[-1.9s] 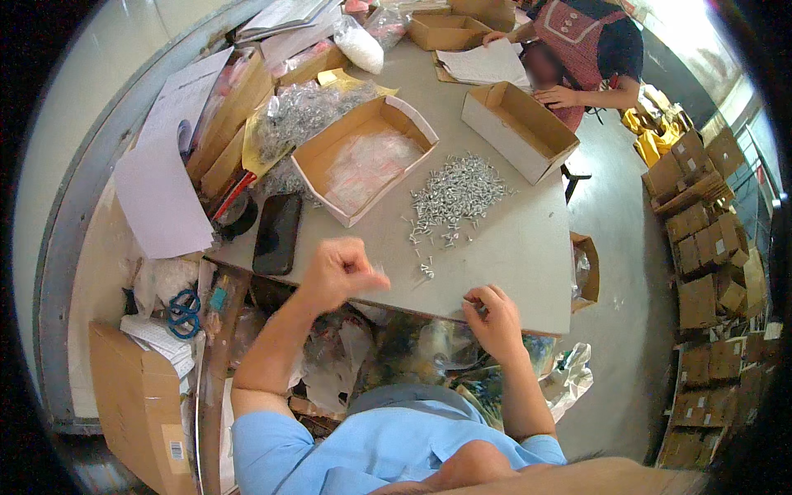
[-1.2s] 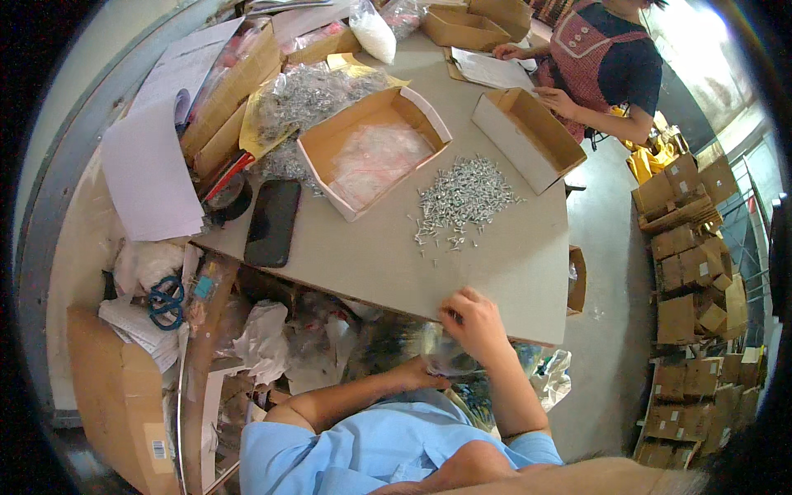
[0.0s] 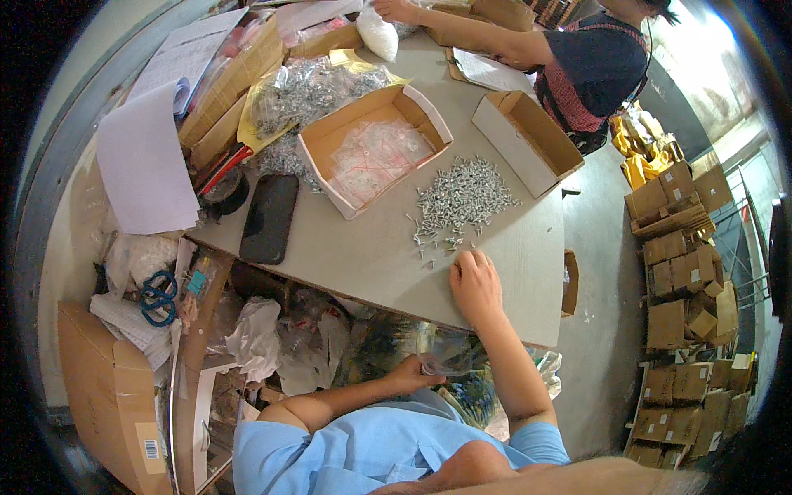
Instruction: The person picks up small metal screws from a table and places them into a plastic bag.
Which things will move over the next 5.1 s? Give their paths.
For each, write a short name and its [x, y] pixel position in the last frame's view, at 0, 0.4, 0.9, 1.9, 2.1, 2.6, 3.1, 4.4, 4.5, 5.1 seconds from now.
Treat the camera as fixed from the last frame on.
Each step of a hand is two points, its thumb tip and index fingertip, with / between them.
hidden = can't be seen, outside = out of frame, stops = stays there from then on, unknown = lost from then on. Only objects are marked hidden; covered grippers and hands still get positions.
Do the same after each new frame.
right hand: [454, 267]/[460, 264] [540, 271]/[544, 261] [456, 251]/[464, 242] [443, 284]/[464, 241] [452, 313]/[478, 268] [478, 319]/[508, 271] [466, 309]/[475, 291] [473, 295]/[477, 287] [472, 308]/[473, 301] [455, 289]/[463, 286]

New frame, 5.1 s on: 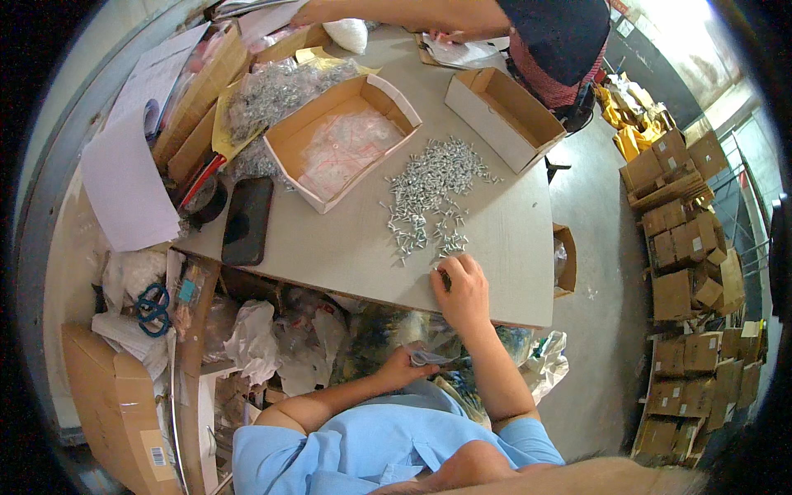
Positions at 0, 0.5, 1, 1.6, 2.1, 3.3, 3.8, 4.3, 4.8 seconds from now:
small clear zip bag: [418, 359] [413, 351] [381, 356] [412, 344] [347, 245] hidden hidden hidden hidden
small clear zip bag: hidden hidden hidden hidden hidden [346, 264] [388, 360] [413, 359] [418, 357]
left hand: [438, 369]/[434, 356] [435, 354]/[429, 345] [384, 382]/[391, 355] [409, 339]/[405, 332] [334, 222]/[330, 226] [358, 270]/[348, 270] [397, 370]/[390, 364] [435, 369]/[433, 356] [436, 368]/[431, 358]
right hand: [436, 274]/[444, 270] [439, 311]/[442, 308] [397, 371]/[386, 357] [420, 346]/[425, 337] [448, 320]/[453, 317] [464, 261]/[468, 236] [454, 299]/[455, 267] [446, 287]/[444, 270] [459, 299]/[461, 290]

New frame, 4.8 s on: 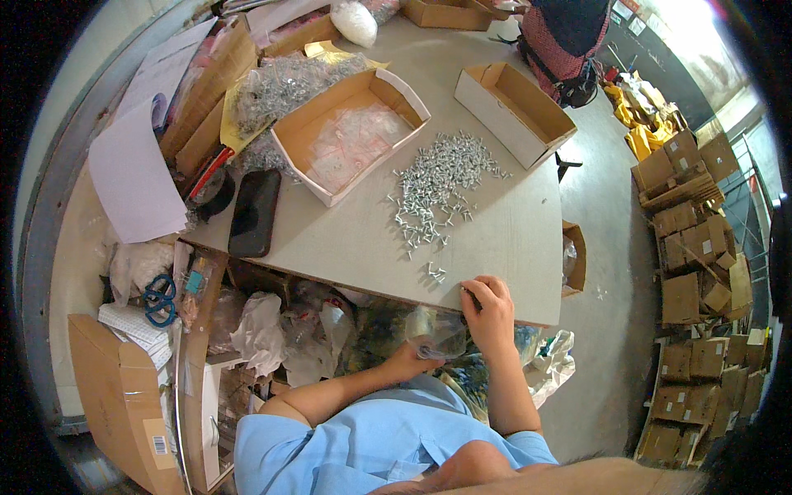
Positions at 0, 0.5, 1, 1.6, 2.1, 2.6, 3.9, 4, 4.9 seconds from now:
small clear zip bag: [423, 353] [424, 352] [425, 352] [424, 353] [427, 354] [429, 352] [427, 354] [425, 350] [387, 352]
left hand: [441, 363]/[437, 354] [441, 363]/[437, 353] [442, 362]/[440, 349] [443, 363]/[439, 352] [444, 362]/[440, 344] [443, 363]/[442, 347] [443, 361]/[439, 354] [443, 361]/[438, 351] [402, 379]/[407, 349]
right hand: [467, 294]/[468, 285] [475, 296]/[478, 289] [450, 287]/[463, 263] [432, 317]/[436, 309] [435, 260]/[442, 254] [436, 245]/[439, 235] [440, 301]/[437, 293] [443, 323]/[438, 314] [400, 372]/[396, 362]

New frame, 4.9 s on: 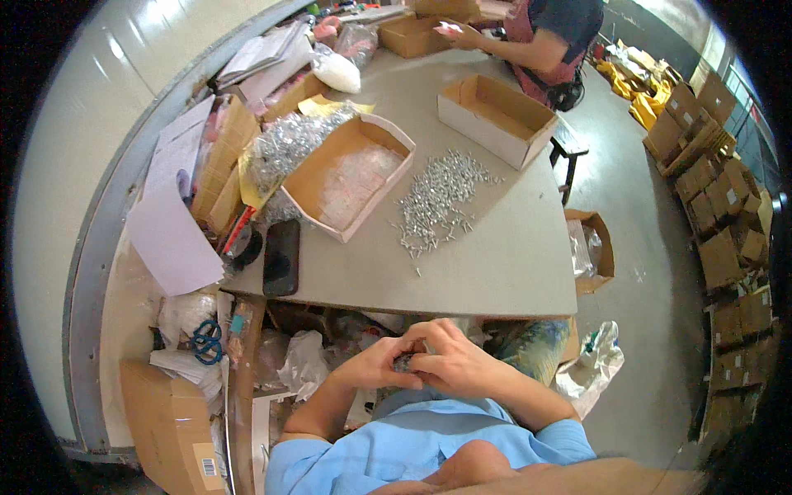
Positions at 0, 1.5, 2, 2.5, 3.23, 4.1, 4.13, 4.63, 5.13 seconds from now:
clear plastic funnel: hidden [454, 340] [454, 340] [454, 340] [454, 340] [460, 344] [460, 345] [472, 347] [471, 345]
small clear zip bag: hidden hidden [360, 176] [335, 191] [399, 345] [452, 366] [453, 366] [461, 365] [462, 364]
left hand: [424, 385]/[428, 358] [355, 170]/[354, 162] [356, 176]/[354, 177] [334, 201]/[335, 187] [395, 329]/[401, 326] [468, 375]/[468, 364] [469, 376]/[470, 364] [477, 376]/[475, 361] [478, 374]/[473, 362]
right hand: [421, 378]/[415, 368] [483, 303]/[489, 300] [467, 245]/[475, 209] [436, 300]/[443, 250] [473, 308]/[479, 268] [468, 320]/[469, 312] [468, 318]/[469, 309] [470, 298]/[469, 290] [455, 285]/[455, 273]

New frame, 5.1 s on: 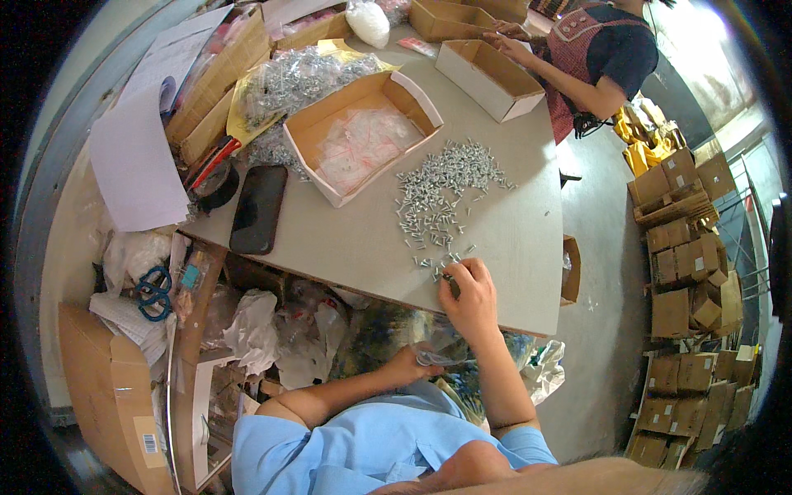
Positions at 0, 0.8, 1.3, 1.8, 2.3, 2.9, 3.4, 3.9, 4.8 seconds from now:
small clear zip bag: [424, 359] [425, 358] [424, 359] [426, 359] [420, 355] [395, 355] [414, 350] [408, 312] hidden
left hand: [441, 372]/[436, 358] [441, 371]/[438, 356] [441, 371]/[437, 356] [442, 369]/[437, 356] [440, 366]/[433, 357] [397, 387]/[403, 363] [410, 348]/[408, 341] [389, 293]/[385, 292] [348, 134]/[342, 125]
right hand: [447, 282]/[450, 269] [457, 268]/[464, 255] [454, 308]/[455, 300] [444, 280]/[443, 270] [449, 325]/[450, 316] [402, 376]/[393, 366] [423, 353]/[430, 345] [441, 342]/[446, 336] [460, 305]/[464, 302]

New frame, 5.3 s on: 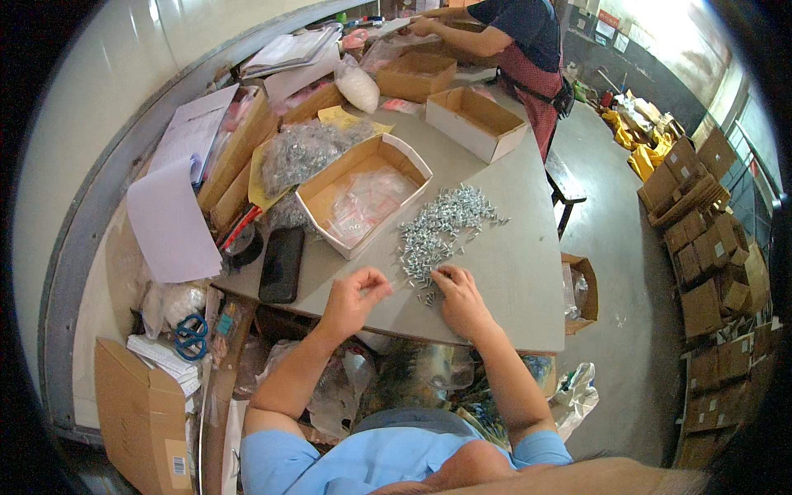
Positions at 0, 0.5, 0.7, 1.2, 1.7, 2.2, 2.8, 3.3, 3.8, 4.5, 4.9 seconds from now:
small clear zip bag: [394, 288] [383, 372] [390, 374] [420, 394] [440, 389] [443, 392] [444, 392] [445, 391] [446, 393] [443, 389] [435, 384]
left hand: [385, 288]/[385, 286] [396, 361]/[385, 364] [396, 366]/[389, 372] [422, 402]/[417, 400] [455, 400]/[457, 388] [457, 404]/[460, 393] [459, 402]/[461, 391] [459, 401]/[459, 393] [459, 403]/[462, 391] [458, 395]/[453, 389] [450, 393]/[448, 385]
right hand: [452, 296]/[438, 272] [469, 330]/[471, 296] [469, 327]/[471, 298] [469, 316]/[471, 308] [452, 321]/[453, 312] [451, 332]/[444, 324] [454, 323]/[449, 316] [425, 302]/[426, 291] [432, 331]/[433, 324] [444, 354]/[446, 347] [447, 347]/[449, 342]

